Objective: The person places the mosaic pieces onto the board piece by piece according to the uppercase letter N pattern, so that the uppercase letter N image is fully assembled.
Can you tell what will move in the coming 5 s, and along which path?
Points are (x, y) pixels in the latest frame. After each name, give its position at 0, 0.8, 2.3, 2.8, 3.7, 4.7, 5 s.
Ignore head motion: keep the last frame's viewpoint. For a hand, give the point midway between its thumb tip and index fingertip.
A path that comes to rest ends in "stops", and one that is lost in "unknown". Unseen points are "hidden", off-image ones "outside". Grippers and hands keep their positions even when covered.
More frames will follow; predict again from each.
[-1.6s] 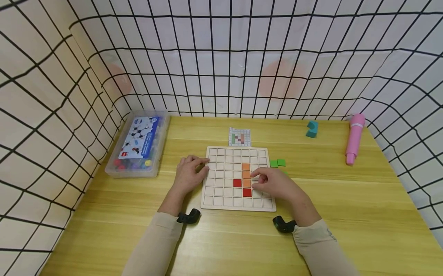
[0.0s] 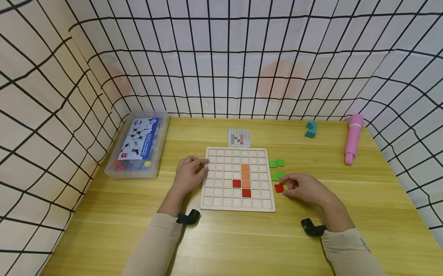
red square mosaic tile: (279, 188) (278, 186) (242, 177) (232, 176) (227, 174) stops
right hand: (284, 189) (282, 186) (248, 180) (237, 177) (232, 175) (256, 173) (266, 174)

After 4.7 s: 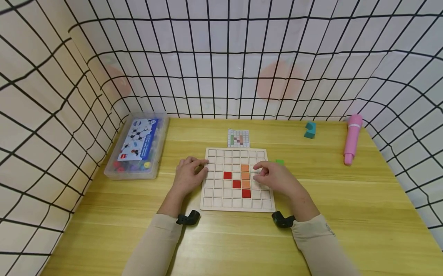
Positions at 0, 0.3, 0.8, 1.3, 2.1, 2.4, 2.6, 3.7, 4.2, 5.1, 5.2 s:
green square mosaic tile: hidden hidden (275, 178) (274, 177) (275, 177) (274, 175) (272, 173) (238, 169) (226, 168) (219, 166) (219, 167)
right hand: (256, 174) (266, 174) (277, 178) (278, 177) (279, 178) (279, 176) (276, 174) (243, 170) (231, 169) (224, 167) (224, 167)

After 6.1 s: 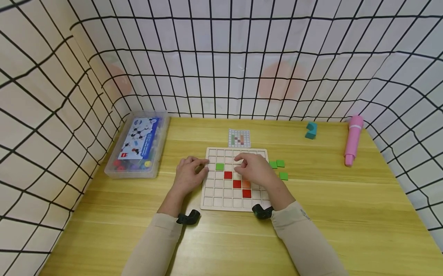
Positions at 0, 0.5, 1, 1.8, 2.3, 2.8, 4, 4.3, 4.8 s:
green square mosaic tile: (284, 176) hidden hidden (283, 176) (284, 176) (280, 175) (240, 172) (231, 173) (221, 174)
right hand: (237, 165) (255, 169) (276, 171) (287, 176) (288, 176) (284, 175) (244, 174) (236, 174) (227, 175)

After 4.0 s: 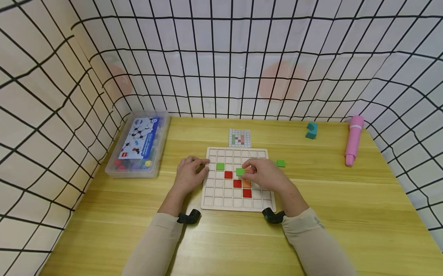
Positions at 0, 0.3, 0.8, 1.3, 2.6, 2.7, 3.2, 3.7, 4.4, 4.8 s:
green square mosaic tile: (240, 172) (232, 172) (222, 174) stops
green square mosaic tile: (274, 164) (274, 164) (274, 164) (274, 164) (274, 164) (274, 164) (273, 164) (274, 164) (273, 163) (261, 165)
right hand: (245, 174) (237, 174) (227, 175) (225, 174) (264, 163) (268, 163) (278, 164) (277, 165) (278, 164) (265, 167)

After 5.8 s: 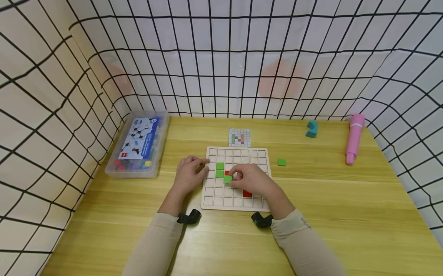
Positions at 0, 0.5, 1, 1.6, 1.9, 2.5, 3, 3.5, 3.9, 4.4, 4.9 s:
green square mosaic tile: (228, 179) (219, 182) stops
green square mosaic tile: (282, 162) (282, 162) (282, 162) (282, 162) (282, 162) (282, 162) (280, 162) (270, 160) (256, 165) (237, 177) (224, 190)
right hand: (232, 181) (225, 183) (229, 179) (264, 163) (277, 161) (286, 162) (286, 163) (274, 162) (262, 167) (243, 179) (230, 191)

